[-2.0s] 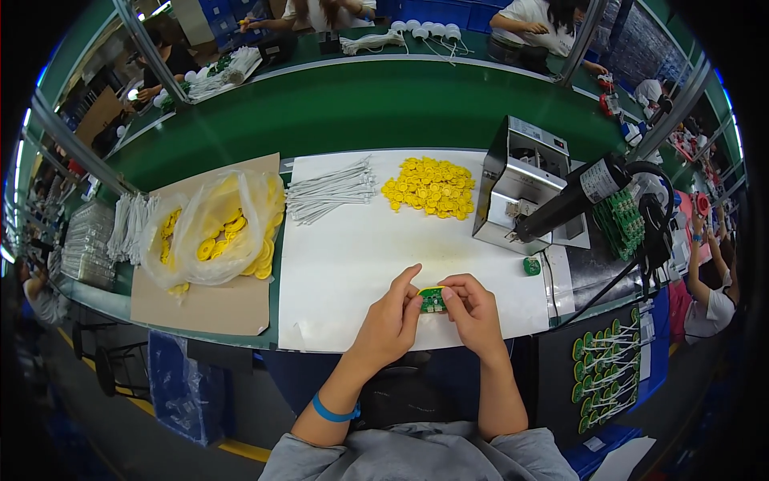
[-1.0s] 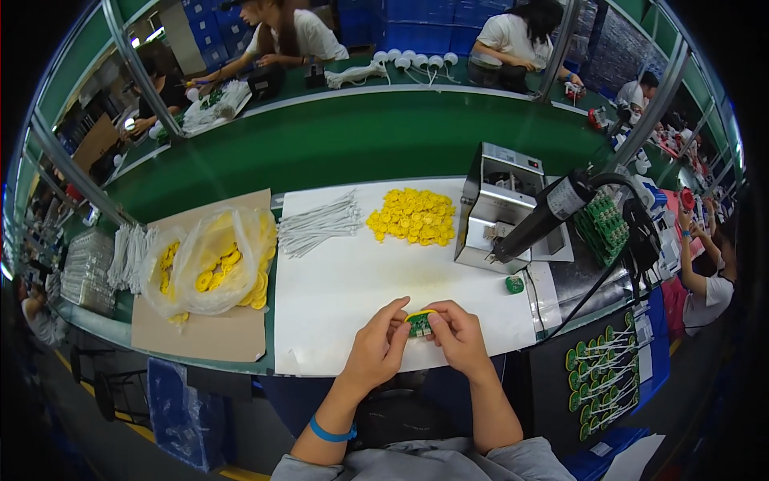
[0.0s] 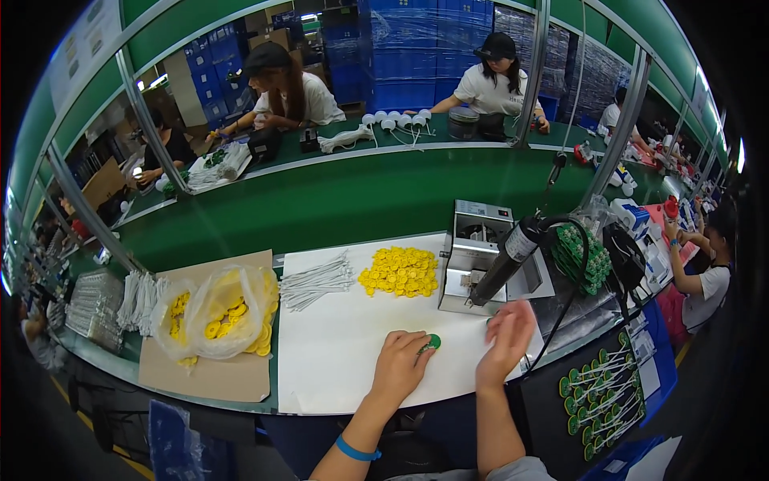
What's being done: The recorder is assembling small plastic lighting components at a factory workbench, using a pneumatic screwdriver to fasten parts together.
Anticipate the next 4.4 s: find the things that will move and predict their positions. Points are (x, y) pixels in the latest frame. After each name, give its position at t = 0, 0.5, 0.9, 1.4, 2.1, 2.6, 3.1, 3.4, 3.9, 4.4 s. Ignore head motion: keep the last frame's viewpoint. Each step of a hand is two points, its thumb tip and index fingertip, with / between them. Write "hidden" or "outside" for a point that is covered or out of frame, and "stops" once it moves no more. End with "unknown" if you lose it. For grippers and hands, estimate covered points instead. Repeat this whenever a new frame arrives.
round green circuit board in yellow cap: (431, 343) (425, 341) (425, 337) (414, 335) (405, 335) stops
black powered screwdriver: (506, 261) (525, 281) (518, 260) (503, 264) (485, 305) (484, 310) stops
left hand: (431, 351)/(429, 339) (425, 350)/(422, 338) (424, 345)/(421, 335) (414, 343)/(411, 333) (408, 344)/(404, 330) (405, 343)/(401, 334) stops
right hand: (511, 316)/(518, 296) (493, 287)/(533, 250) (469, 253)/(480, 247) (450, 264)/(460, 249) (431, 297)/(443, 275) (434, 305)/(444, 278) unknown

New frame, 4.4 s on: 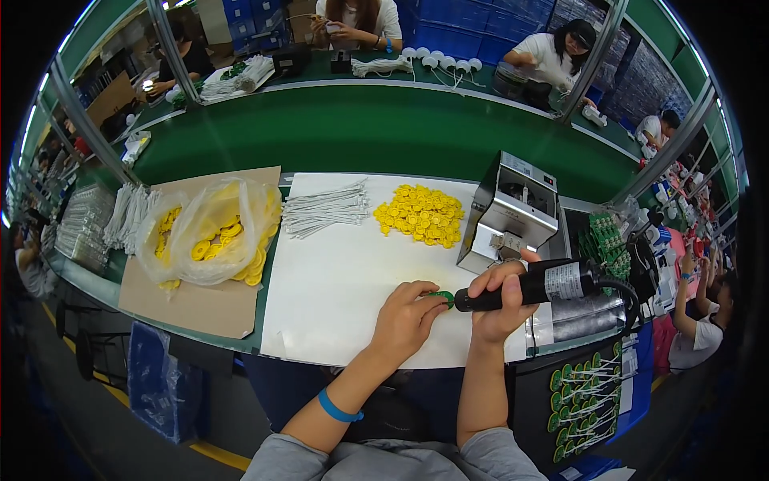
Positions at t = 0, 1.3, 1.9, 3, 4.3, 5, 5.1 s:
round green circuit board in yellow cap: (443, 298) (442, 293) (439, 295) (438, 303) hidden (425, 307) (426, 306)
black powered screwdriver: (529, 287) (512, 274) (505, 274) (551, 243) (452, 269) (535, 243) (541, 243)
left hand: (441, 308)/(443, 299) (441, 305)/(440, 294) (439, 305)/(438, 292) (440, 315)/(431, 266) (421, 316)/(407, 262) (435, 320)/(423, 272) (431, 318)/(424, 280)
right hand: (511, 278)/(522, 246) (482, 260)/(501, 242) (469, 261)/(488, 248) (519, 234)/(533, 211) (407, 270)/(425, 254) (493, 262)/(521, 239) (504, 260)/(532, 236)

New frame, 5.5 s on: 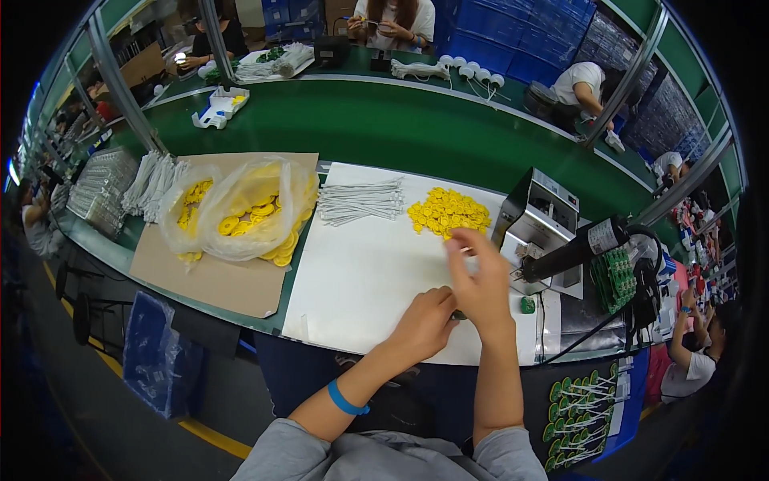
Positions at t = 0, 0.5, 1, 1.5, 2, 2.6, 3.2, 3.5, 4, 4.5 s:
round green circuit board in yellow cap: (459, 314) (432, 328) (406, 322) (366, 352) (362, 353) (419, 302) (423, 307) stops
short white wire: hidden hidden hidden hidden hidden (446, 311) (461, 326) (461, 329) (462, 328) (446, 320)
left hand: (455, 320)/(462, 302) (423, 338)/(434, 324) (391, 338)/(399, 317) (355, 374)/(353, 351) (361, 379)/(354, 348) (423, 311)/(424, 285) (422, 318)/(433, 289) (421, 320)/(432, 292) (423, 320)/(433, 293) (417, 322)/(426, 294)
right hand: (452, 248)/(454, 235) (379, 207)/(384, 205) (337, 197)/(340, 196) (304, 208)/(299, 203) (469, 253)/(465, 240) (435, 309)/(441, 298) (434, 318)/(441, 311) (440, 319)/(444, 316) (439, 320)/(443, 316) (433, 313)/(438, 304)

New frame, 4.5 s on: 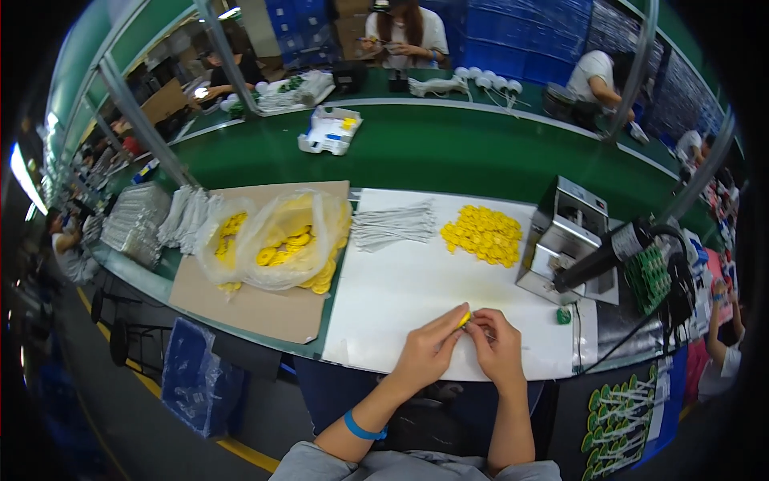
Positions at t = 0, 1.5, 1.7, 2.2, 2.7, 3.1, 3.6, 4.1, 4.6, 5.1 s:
round green circuit board in yellow cap: (464, 320) (503, 373) (510, 356) (569, 424) (591, 470) (590, 472) (590, 472) (590, 472) hidden hidden
short white wire: (484, 329) (517, 391) (557, 389) (636, 433) (634, 459) (635, 448) hidden hidden hidden hidden
left hand: (458, 333)/(465, 307) (512, 379)/(533, 366) (532, 363)/(543, 347) (607, 424)/(615, 408) (589, 414)/(611, 381) (582, 400)/(601, 365) (555, 390)/(570, 363) (525, 392)/(536, 375) (472, 440)/(493, 418) (279, 287)/(246, 248)
right hand: (472, 324)/(476, 316) (495, 389)/(512, 379) (555, 399)/(569, 392) (604, 427)/(615, 418) (609, 469)/(611, 467) (616, 452)/(614, 461) outside (360, 448)/(374, 441) (410, 276)/(417, 248) (428, 342)/(437, 310)

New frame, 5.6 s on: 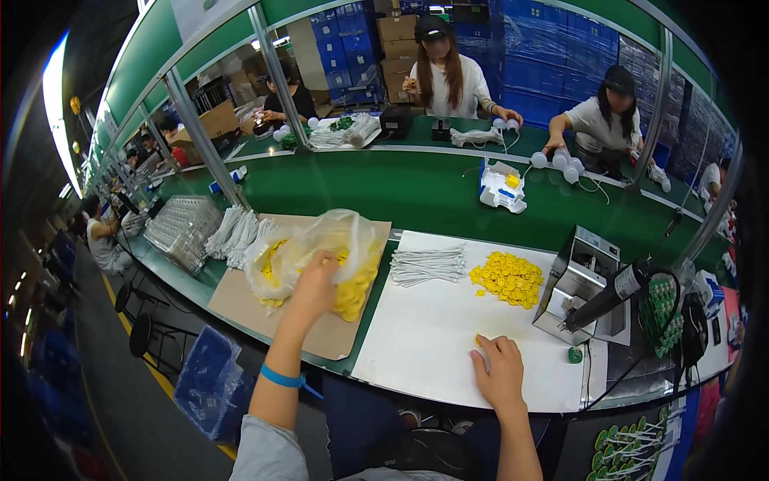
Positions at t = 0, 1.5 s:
left hand: (333, 281)/(337, 266) (349, 243)/(346, 226)

